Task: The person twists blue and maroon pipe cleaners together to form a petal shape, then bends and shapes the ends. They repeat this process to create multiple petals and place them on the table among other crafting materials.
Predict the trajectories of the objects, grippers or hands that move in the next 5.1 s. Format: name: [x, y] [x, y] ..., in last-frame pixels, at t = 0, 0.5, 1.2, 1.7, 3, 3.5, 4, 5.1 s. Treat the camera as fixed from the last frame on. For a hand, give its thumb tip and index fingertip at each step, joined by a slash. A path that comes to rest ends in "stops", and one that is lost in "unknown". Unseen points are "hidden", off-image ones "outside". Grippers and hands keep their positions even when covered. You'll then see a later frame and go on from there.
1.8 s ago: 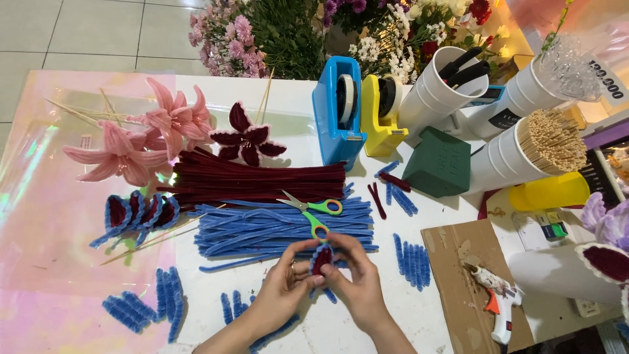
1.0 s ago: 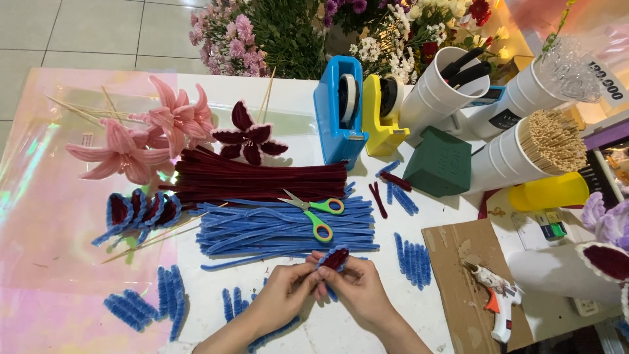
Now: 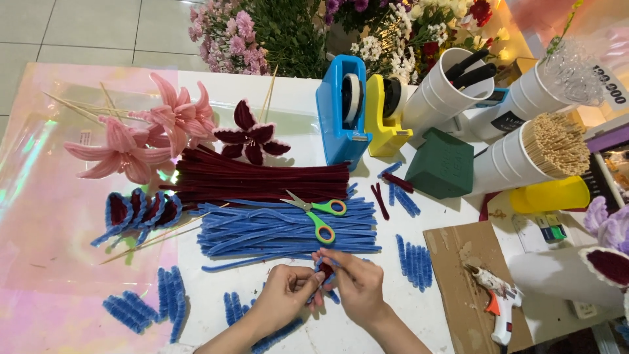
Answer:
maroon petal with blue edging: [325, 270] [326, 264] [327, 265] [325, 258] [326, 260] [330, 262] [329, 253] [343, 274]
left hand: [325, 273]/[325, 298] [324, 268]/[323, 297] [322, 270]/[324, 295] [319, 266]/[323, 289] [320, 268]/[326, 288] [324, 272]/[331, 275] [319, 267]/[330, 279] [319, 279]/[328, 268]
right hand: [333, 263]/[323, 251] [365, 255]/[348, 217] [328, 268]/[324, 250] [371, 245]/[349, 227] [343, 258]/[337, 245] [331, 264]/[330, 241] [357, 242]/[344, 224] [367, 261]/[359, 241]

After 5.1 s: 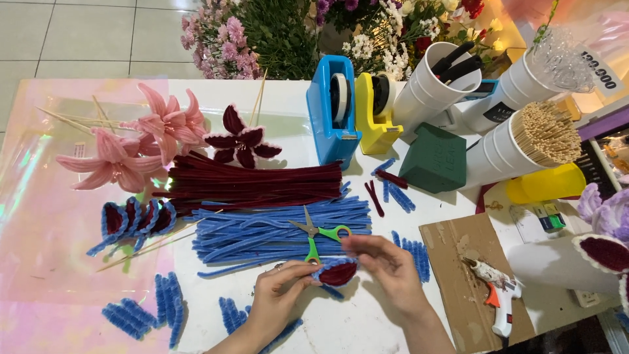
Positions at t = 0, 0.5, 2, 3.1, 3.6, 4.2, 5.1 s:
maroon petal with blue edging: [336, 272] [340, 278] [134, 217] stops
short blue pipe cleaner piece: [332, 292] [332, 292] [332, 292] [332, 292] [332, 292] [341, 294] [353, 297]
short blue pipe cleaner piece: hidden hidden [340, 266] [340, 266] [340, 266] [335, 265] [358, 299]
longer blue pipe cleaner piece: [281, 336] [281, 336] [285, 329] [342, 265] [402, 199] stops
left hand: [313, 279]/[321, 268] [318, 284]/[326, 272] [102, 263]/[116, 256] [214, 298]/[232, 292] [212, 296]/[225, 291] stops
right hand: [358, 259]/[350, 239] [355, 287]/[355, 264] [300, 318]/[295, 305] [333, 267]/[330, 257] [405, 215]/[405, 204] [339, 276]/[336, 262] [348, 303]/[348, 293]

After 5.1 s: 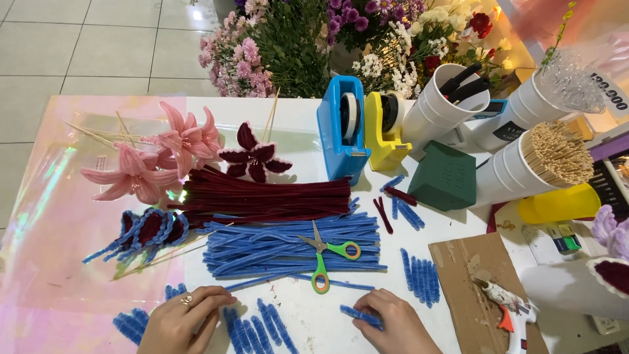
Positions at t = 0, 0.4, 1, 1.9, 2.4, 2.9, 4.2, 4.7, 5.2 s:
maroon petal with blue edging: [129, 223] [129, 223] [129, 223] [129, 223] [129, 223] [129, 223] [129, 223] [122, 227] [116, 227]
short blue pipe cleaner piece: [360, 316] [437, 253] [419, 216] [414, 207] [425, 199] [420, 206] [417, 212] stops
short blue pipe cleaner piece: [366, 318] [440, 256] [421, 219] [415, 212] [415, 220] stops
left hand: [217, 308]/[232, 302] [217, 307]/[232, 302] [217, 307]/[231, 304] [216, 306]/[230, 302] [216, 308]/[231, 303] [218, 307]/[232, 303] [139, 253]/[134, 242] [112, 257]/[120, 247] [96, 256]/[99, 251]
right hand: [355, 322]/[355, 311] [429, 256]/[416, 244] [422, 219]/[415, 213] [422, 219]/[421, 206] [436, 210]/[434, 203] [437, 211]/[436, 212] [444, 210]/[435, 214] stops

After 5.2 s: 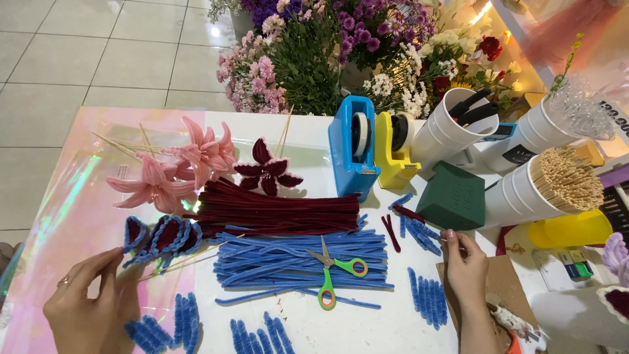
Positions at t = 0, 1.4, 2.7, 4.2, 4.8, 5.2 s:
maroon petal with blue edging: [167, 234] [167, 234] [163, 236] [96, 230] stops
maroon petal with blue edging: [135, 233] [117, 228] stops
maroon petal with blue edging: hidden hidden hidden [156, 238] [81, 224] [82, 231]
left hand: [115, 260]/[118, 255] [110, 261]/[106, 251] [147, 273]/[143, 259] [153, 276]/[143, 254] [89, 265]/[66, 256] [76, 257]/[76, 261]

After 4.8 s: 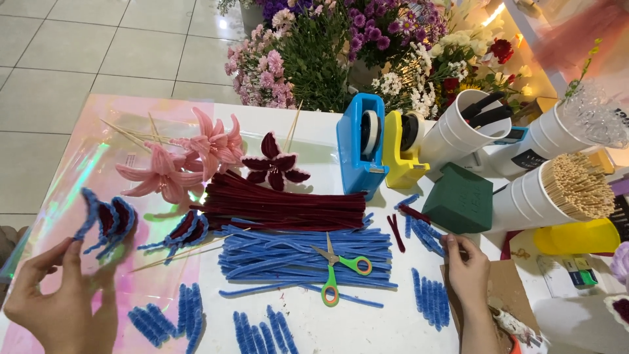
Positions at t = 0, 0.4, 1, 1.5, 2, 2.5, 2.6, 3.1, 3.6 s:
maroon petal with blue edging: [183, 226] [183, 226] [183, 226] [180, 227] [146, 214] stops
left hand: [96, 252]/[74, 241] [83, 243]/[83, 247] [88, 250]/[89, 237] [158, 255]/[156, 246] [157, 261]/[145, 240] [162, 262]/[167, 242] [153, 258]/[164, 243] [151, 262]/[162, 245] [149, 261]/[160, 246]
right hand: [451, 237]/[441, 238] [451, 236]/[442, 237] [452, 237]/[442, 239] [451, 237]/[441, 239] [451, 237]/[440, 240] [439, 248]/[436, 237] [439, 251]/[434, 242] [372, 321]/[365, 316] [445, 257]/[444, 246]

